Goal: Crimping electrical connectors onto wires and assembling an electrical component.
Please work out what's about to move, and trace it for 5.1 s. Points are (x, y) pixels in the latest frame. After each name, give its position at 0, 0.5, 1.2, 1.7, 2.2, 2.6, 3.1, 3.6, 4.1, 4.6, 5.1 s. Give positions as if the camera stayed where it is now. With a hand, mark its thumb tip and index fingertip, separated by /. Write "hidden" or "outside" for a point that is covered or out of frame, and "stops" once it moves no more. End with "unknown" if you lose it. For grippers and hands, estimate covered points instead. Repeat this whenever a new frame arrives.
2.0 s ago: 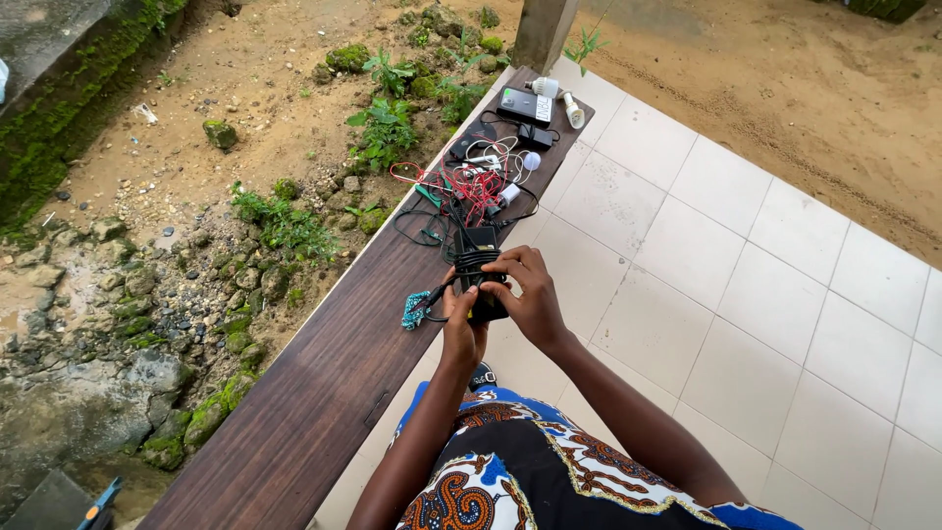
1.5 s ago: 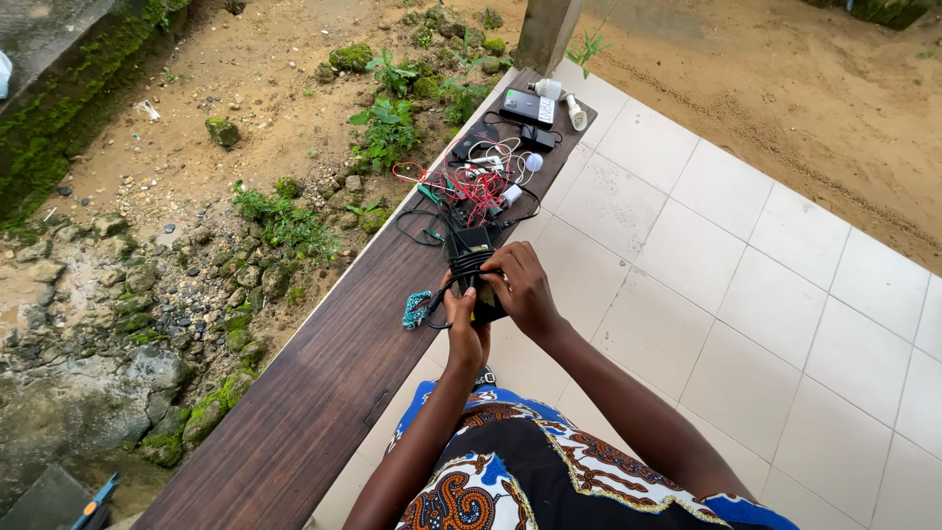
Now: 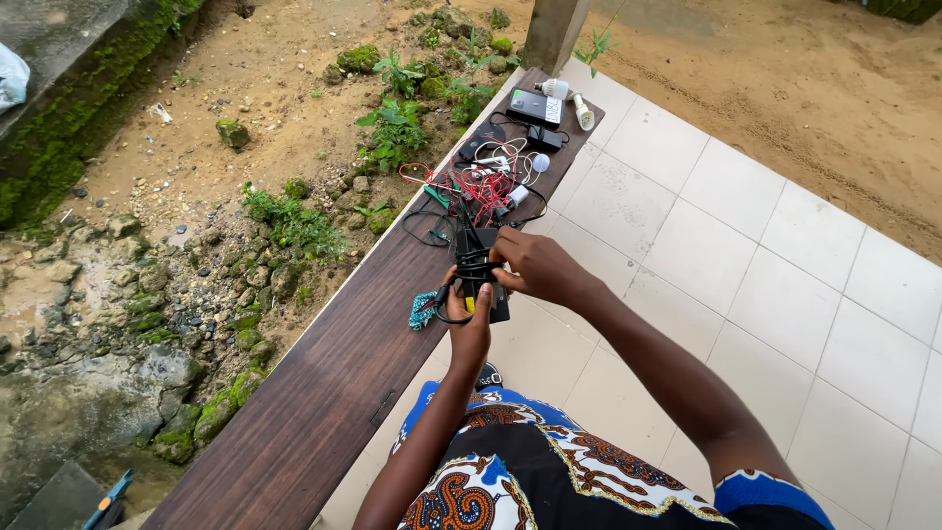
black power adapter with wrapped cord: (478, 271) (482, 270) (487, 272) (491, 272) (492, 275) (495, 277) (471, 277) (421, 303) (396, 295) (393, 282) (412, 254)
teal patterned cloth: (422, 311) (422, 311) (422, 311) (422, 311) (422, 311) (422, 311) (422, 311) (428, 320) (432, 325) (408, 260) (446, 277)
left hand: (486, 285)/(462, 262) (489, 282)/(466, 258) (492, 283)/(473, 260) (496, 281)/(477, 260) (495, 287)/(475, 264) (492, 293)/(479, 261) (448, 302)/(446, 296) (400, 320)/(400, 319) (379, 314)/(381, 312) (379, 302)/(378, 300) (389, 277)/(391, 276)
right hand: (497, 275)/(502, 262) (501, 275)/(507, 265) (507, 259)/(508, 248) (513, 261)/(515, 248) (518, 267)/(511, 261) (527, 231)/(523, 213) (508, 261)/(499, 255) (465, 282)/(457, 285) (443, 332)/(445, 295) (424, 260)/(423, 253) (459, 279)/(458, 274)

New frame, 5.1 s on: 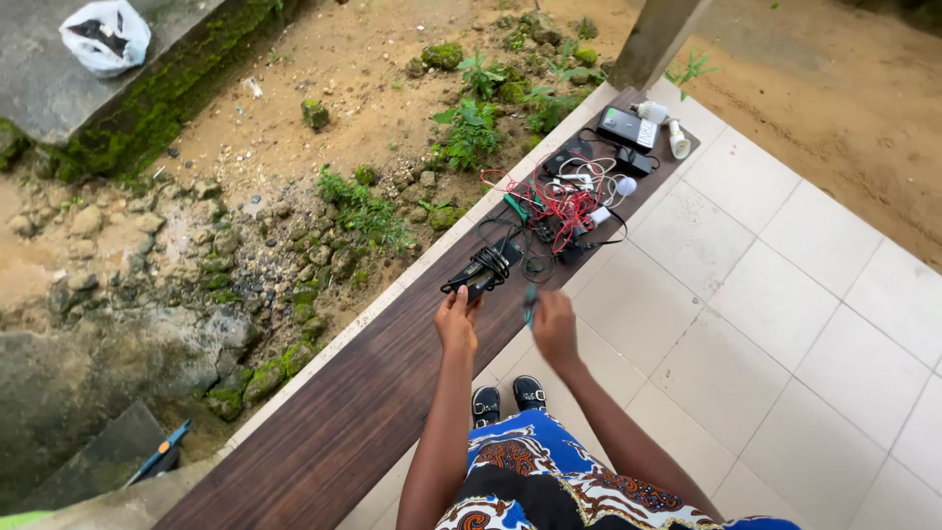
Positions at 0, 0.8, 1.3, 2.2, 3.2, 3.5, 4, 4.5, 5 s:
black power adapter with wrapped cord: (486, 269) (616, 310) (724, 421) outside outside outside outside outside outside
teal patterned cloth: (530, 305) (689, 372) outside outside outside outside outside outside outside
left hand: (461, 289)/(462, 287) (586, 308)/(593, 313) (704, 409)/(706, 425) outside outside outside outside outside outside
right hand: (536, 305)/(536, 300) (692, 375)/(703, 352) outside/(760, 516) outside outside outside outside outside outside

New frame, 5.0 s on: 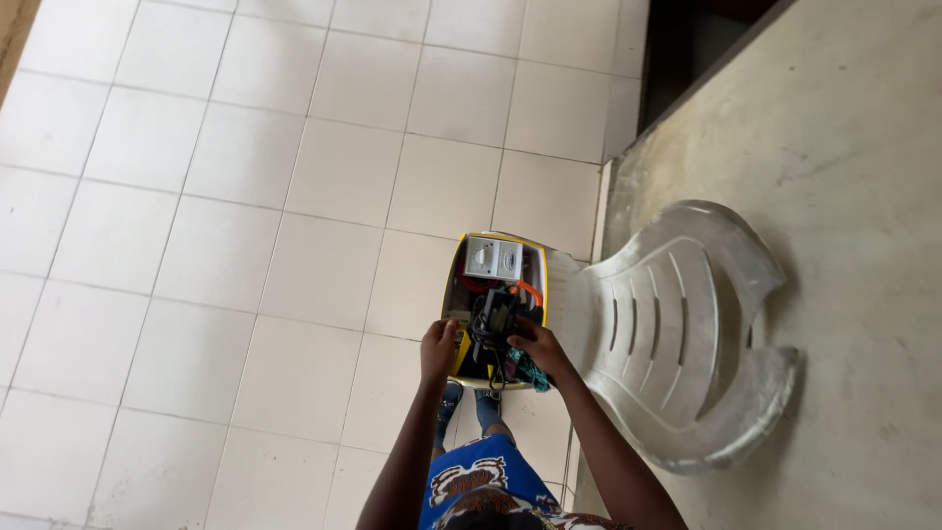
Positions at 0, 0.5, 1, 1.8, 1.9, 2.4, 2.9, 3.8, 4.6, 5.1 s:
black power adapter with wrapped cord: (493, 319) (456, 296) (452, 294) (455, 279) (455, 282) (432, 289) (432, 289) hidden hidden hidden
teal patterned cloth: (530, 368) (482, 329) (473, 330) hidden hidden hidden (382, 415) outside outside outside
left hand: (449, 321)/(455, 321) (451, 306)/(441, 299) (455, 298)/(438, 291) (462, 309)/(447, 287) (462, 311)/(446, 289) (428, 325)/(422, 301) (362, 425)/(364, 417) outside outside outside
right hand: (507, 339)/(506, 320) (461, 304)/(464, 295) (458, 299)/(466, 290) (460, 298)/(460, 271) (460, 301)/(459, 271) (438, 312)/(438, 285) (362, 425)/(350, 411) outside outside outside

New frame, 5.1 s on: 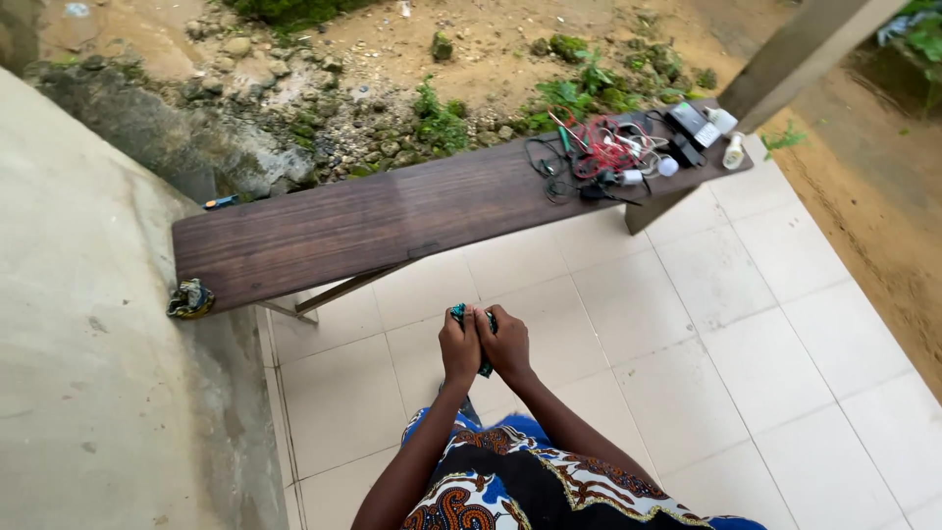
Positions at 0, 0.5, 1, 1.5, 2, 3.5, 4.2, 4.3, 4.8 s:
teal patterned cloth: (467, 319) (381, 272) (321, 236) (272, 258) (240, 278) (263, 284) (263, 259) (273, 257) (353, 276)
yellow and dark patterned cloth: (190, 299) (190, 299) (190, 299) (190, 299) (190, 299) (234, 261) (249, 228) (262, 224) (375, 232)
left hand: (469, 305)/(470, 314) (380, 259)/(389, 271) (319, 227)/(326, 238) (277, 256)/(287, 263) (237, 266)/(246, 281) (266, 279)/(245, 283) (264, 243)/(269, 247) (275, 239)/(280, 242) (354, 242)/(349, 258)
right hand: (478, 308)/(482, 317) (387, 259)/(399, 266) (324, 222)/(335, 225) (270, 235)/(279, 239) (238, 256)/(253, 260) (254, 266)/(246, 252) (261, 242)/(259, 226) (275, 239)/(277, 224) (388, 231)/(397, 226)

